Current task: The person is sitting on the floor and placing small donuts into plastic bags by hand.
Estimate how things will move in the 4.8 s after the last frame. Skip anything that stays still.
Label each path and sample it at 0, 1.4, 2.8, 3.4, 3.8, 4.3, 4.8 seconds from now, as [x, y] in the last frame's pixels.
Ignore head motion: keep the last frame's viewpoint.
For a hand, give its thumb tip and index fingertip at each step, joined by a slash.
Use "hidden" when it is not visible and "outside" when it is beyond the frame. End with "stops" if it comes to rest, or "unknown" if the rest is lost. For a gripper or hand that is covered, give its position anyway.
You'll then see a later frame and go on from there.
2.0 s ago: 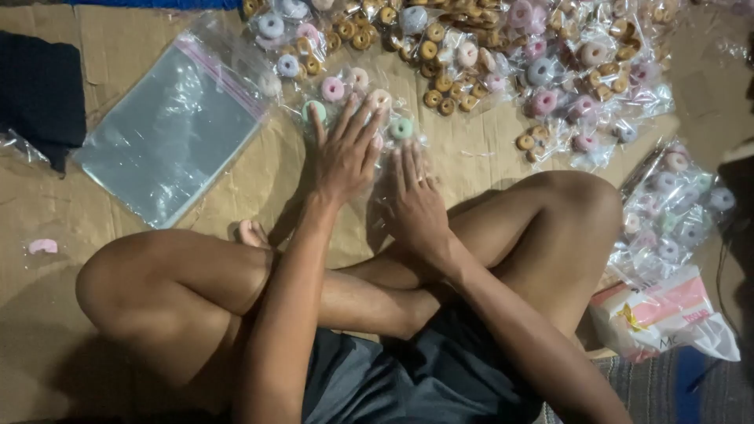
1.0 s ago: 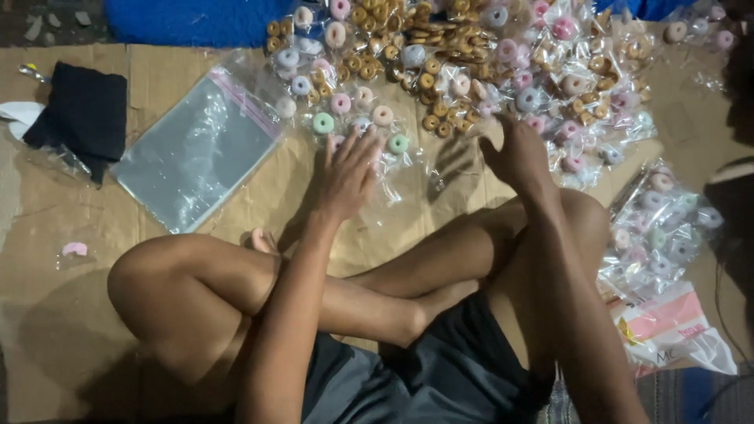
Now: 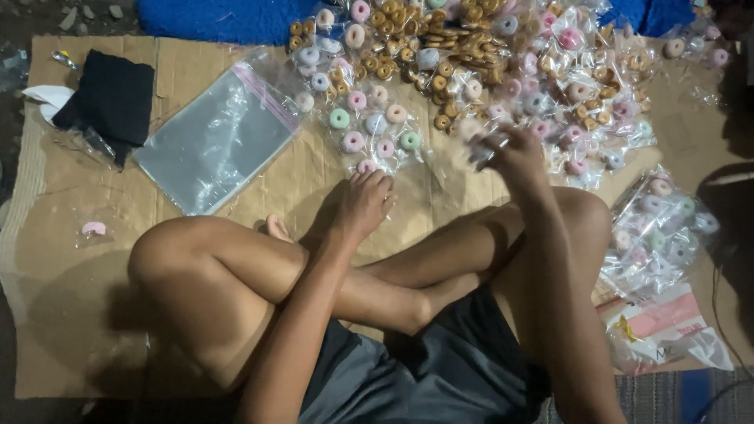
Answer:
wrapped peach donut: [471, 130] [431, 190] hidden hidden hidden hidden hidden
wrapped pale blue donut: [498, 115] [505, 148] [505, 148] [505, 148] [474, 166] [433, 190] [413, 194]
left hand: [394, 199]/[388, 190] [379, 176]/[382, 177] [382, 168]/[383, 138] [396, 178]/[392, 140] [373, 161]/[372, 126] [403, 199]/[403, 187] [404, 185]/[403, 184]
right hand: [481, 135]/[491, 136] [404, 223]/[395, 210] [408, 230]/[390, 207] [444, 234]/[436, 197] [492, 155]/[507, 145] [438, 192]/[442, 180] [416, 215]/[422, 214]

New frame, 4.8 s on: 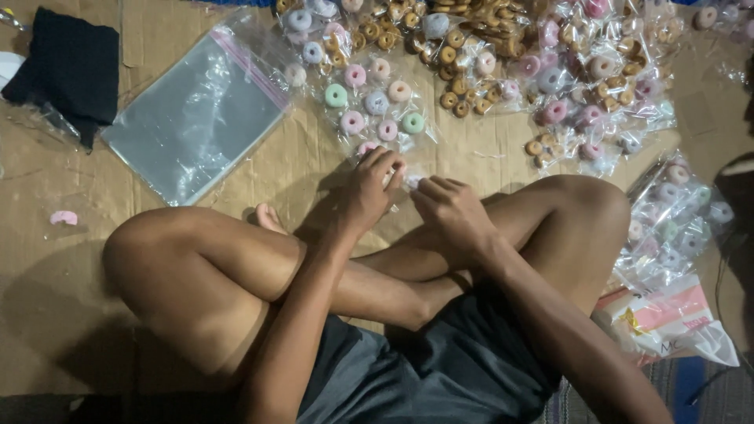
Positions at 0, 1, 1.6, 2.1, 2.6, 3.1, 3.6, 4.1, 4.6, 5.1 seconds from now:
wrapped pale blue donut: [412, 183] [405, 156] [412, 161] stops
wrapped pink donut: [509, 90] [509, 90] [509, 90] [534, 93] [503, 137] [471, 182] [464, 196] [433, 151] stops
left hand: [403, 171]/[401, 170] [399, 160]/[405, 129] [395, 155]/[398, 123] [365, 154]/[374, 129] [412, 175]/[410, 168] [409, 177]/[418, 161] [410, 176]/[407, 171] [416, 165]/[412, 166] [402, 146]/[407, 133] [372, 123]/[353, 88]
right hand: [414, 204]/[420, 204] [408, 228]/[403, 178] [498, 140]/[507, 124] [536, 86]/[527, 76] [436, 204]/[429, 197] [459, 183]/[459, 177] [451, 197]/[456, 192] [422, 178]/[426, 171] [420, 201]/[431, 157] [433, 203]/[443, 175]

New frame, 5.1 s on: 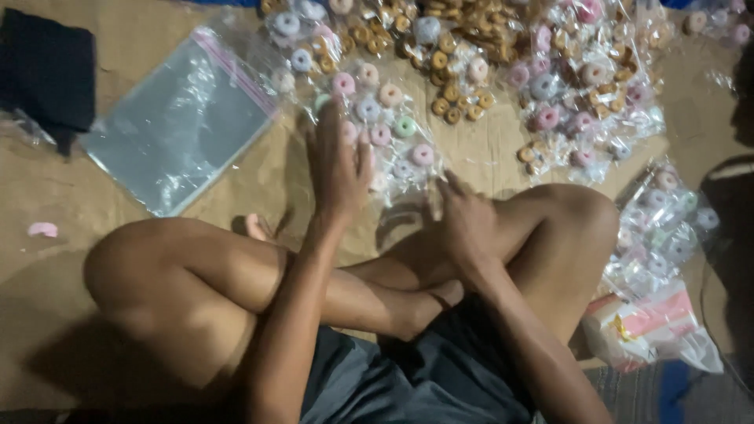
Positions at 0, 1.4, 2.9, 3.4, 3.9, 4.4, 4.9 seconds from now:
clear bag of pastel donuts: [379, 141] [378, 146] [403, 154] outside [664, 237] stops
wrapped pale blue donut: [403, 171] [399, 171] [413, 184] hidden hidden hidden hidden
wrapped pink donut: [423, 154] [410, 154] [441, 162] hidden hidden hidden hidden
left hand: [363, 132]/[343, 99] [385, 176]/[370, 171] [390, 173]/[383, 166] [387, 171]/[398, 166] [383, 173]/[395, 170] [380, 172]/[391, 169] [371, 174]/[381, 171]
right hand: [426, 211]/[437, 182] [404, 164]/[420, 140] [441, 165]/[446, 134] outside [682, 314]/[694, 284] [719, 292]/[729, 295] [680, 237]/[721, 228]

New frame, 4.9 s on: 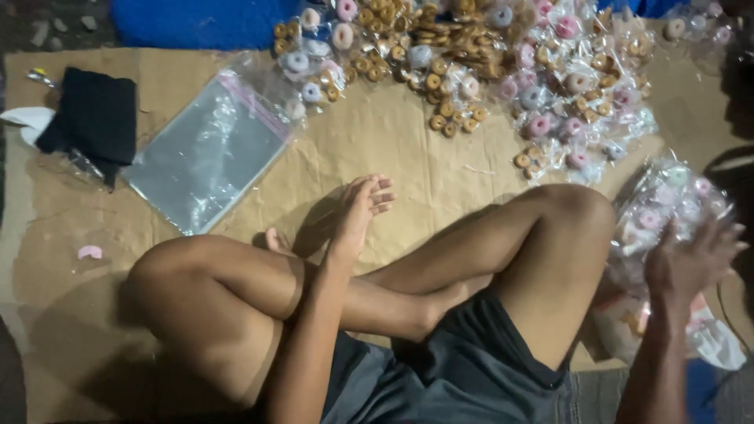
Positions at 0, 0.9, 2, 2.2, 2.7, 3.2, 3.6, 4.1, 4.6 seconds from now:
clear plastic bag: hidden [189, 166] [195, 160] [198, 158] [195, 159] [198, 157] [200, 149] [379, 178] [394, 163]
left hand: [373, 182]/[382, 178] [283, 124]/[269, 111] [271, 119]/[266, 112] [281, 124]/[266, 106] [280, 121]/[261, 111] [256, 125]/[247, 125] [219, 101]/[227, 102] [390, 211]/[399, 197] [383, 205]/[392, 180]
right hand: [680, 220]/[721, 208] [393, 199]/[391, 189] [390, 192]/[391, 187] [390, 194]/[391, 187] [396, 196]/[390, 187] [396, 194]/[391, 186] [394, 192]/[390, 184] [407, 172]/[399, 164] [416, 169]/[413, 175]

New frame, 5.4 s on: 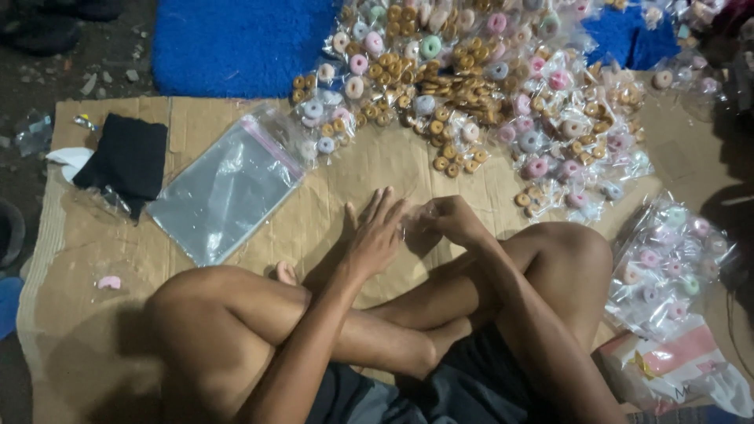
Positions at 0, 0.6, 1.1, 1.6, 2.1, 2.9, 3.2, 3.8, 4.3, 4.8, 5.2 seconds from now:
clear plastic bag: [395, 194] [397, 198] [390, 195] [391, 195] [395, 201] [401, 205] [400, 199] [385, 187] [373, 169] [393, 186] [386, 180]
packet of brown mini donuts: hidden hidden hidden [507, 76] [543, 162] [450, 229] [417, 210] [407, 192] hidden hidden hidden
left hand: [397, 227]/[404, 200] [395, 225]/[406, 205] [395, 225]/[406, 205] [393, 224]/[404, 204] [387, 215]/[394, 208] [388, 219]/[388, 219] [395, 213]/[394, 212] [397, 209]/[396, 208] [393, 206]/[395, 194] [432, 249]/[443, 229] [421, 230]/[429, 214]
right hand: [420, 218]/[421, 218] [443, 152]/[444, 144] [477, 113]/[475, 77] [506, 88]/[515, 72] [536, 152]/[562, 137] [465, 219]/[464, 211] [422, 224]/[426, 205] [422, 245]/[401, 214] [395, 217]/[387, 183] [414, 262]/[407, 232] [414, 257]/[410, 231]

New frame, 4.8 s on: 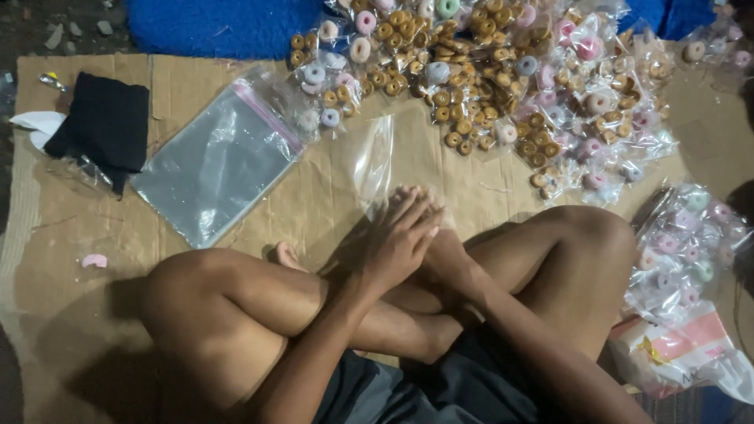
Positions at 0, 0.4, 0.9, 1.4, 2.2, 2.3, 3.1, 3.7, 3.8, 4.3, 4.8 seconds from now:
clear plastic bag: [395, 163] [389, 155] [392, 157] [392, 158] [397, 168] [399, 172] [396, 181] [401, 182] [397, 181] [403, 185] [394, 183]
packet of brown mini donuts: hidden hidden [408, 146] [408, 126] [393, 131] [394, 131] [397, 125] [394, 122] [394, 123] [404, 119] [406, 127]
left hand: [436, 230]/[447, 210] [424, 210]/[433, 194] [428, 216]/[440, 201] [425, 213]/[436, 199] [439, 226]/[440, 208] [431, 211]/[431, 184] [355, 168]/[352, 163] [357, 171]/[357, 166] [358, 171]/[359, 167] [357, 169]/[357, 165] [358, 159]/[359, 161]
right hand: [413, 241]/[408, 210] [414, 237]/[411, 210] [397, 202]/[400, 168] [394, 191]/[398, 160] [395, 192]/[394, 150] [396, 189]/[392, 155] [387, 184]/[384, 156] [375, 173]/[381, 142] [376, 173]/[380, 141] [378, 162]/[390, 128] [406, 251]/[396, 229]

